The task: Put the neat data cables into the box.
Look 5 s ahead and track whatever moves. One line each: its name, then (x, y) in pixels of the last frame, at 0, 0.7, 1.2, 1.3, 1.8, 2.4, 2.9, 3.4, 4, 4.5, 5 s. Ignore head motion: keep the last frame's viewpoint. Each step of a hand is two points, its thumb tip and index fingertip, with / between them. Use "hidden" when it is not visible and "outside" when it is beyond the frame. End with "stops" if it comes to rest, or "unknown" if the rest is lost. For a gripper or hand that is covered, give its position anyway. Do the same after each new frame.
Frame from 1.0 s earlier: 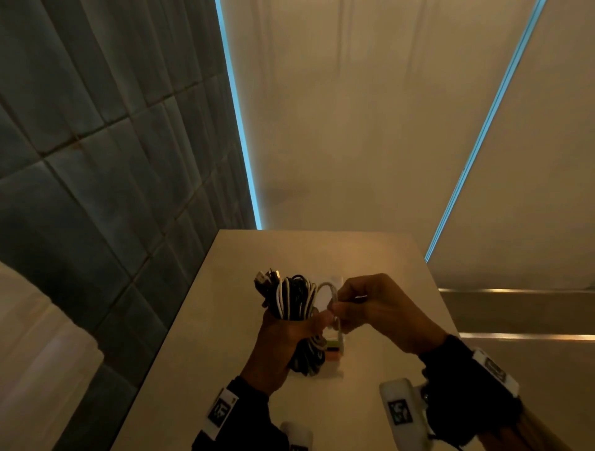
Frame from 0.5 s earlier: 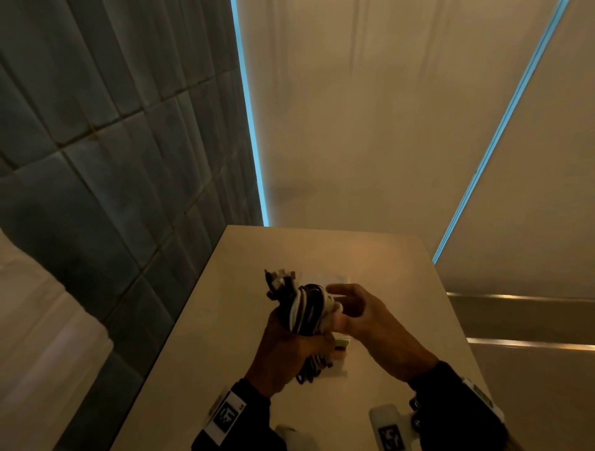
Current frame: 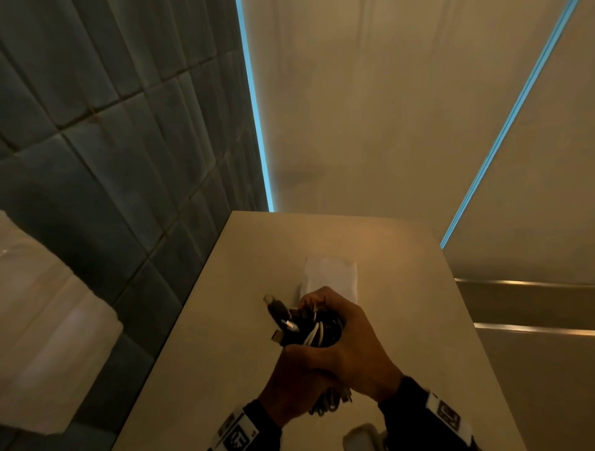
bundle of black and white data cables: (314, 346) (263, 381) (258, 387) (262, 386) (302, 413) (318, 374) (322, 352) stops
reddish-brown box drawer: (333, 336) (323, 334) (320, 348) (319, 356) stops
left hand: (349, 369)/(349, 334) (279, 412)/(263, 407) (267, 411)/(261, 408) (267, 417)/(265, 407) (300, 407)/(296, 402) (315, 364)/(309, 320) (304, 365)/(304, 357) (297, 372)/(299, 362) (296, 376)/(299, 374) (298, 374)/(301, 374) (309, 373)/(309, 374)
right hand: (286, 347)/(303, 317) (320, 340)/(320, 342) (316, 375)/(314, 379) (317, 389)/(314, 393) (321, 351)/(300, 373) (302, 406)/(296, 397) (316, 348)/(312, 351) (304, 350)/(331, 344) (338, 371)/(342, 373) (324, 376)/(340, 379) (312, 373)/(318, 374)

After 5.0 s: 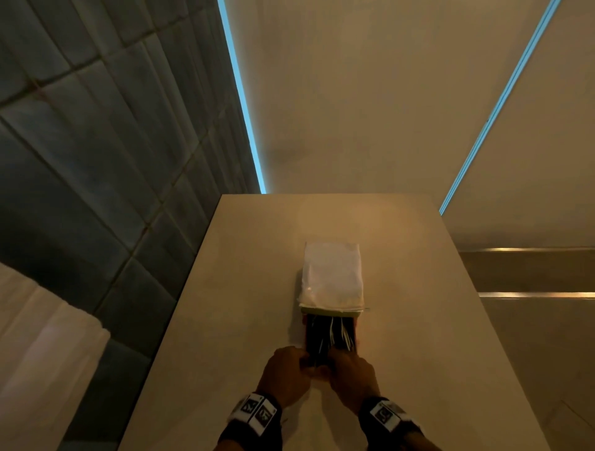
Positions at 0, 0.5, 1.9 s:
bundle of black and white data cables: (330, 342) (332, 344) (330, 321)
reddish-brown box drawer: (330, 347) (332, 347) (331, 324)
left hand: (317, 367)/(317, 366) (323, 360)/(311, 359) (320, 335)/(302, 311)
right hand: (320, 365)/(326, 364) (349, 362)/(355, 366) (344, 328)/(361, 318)

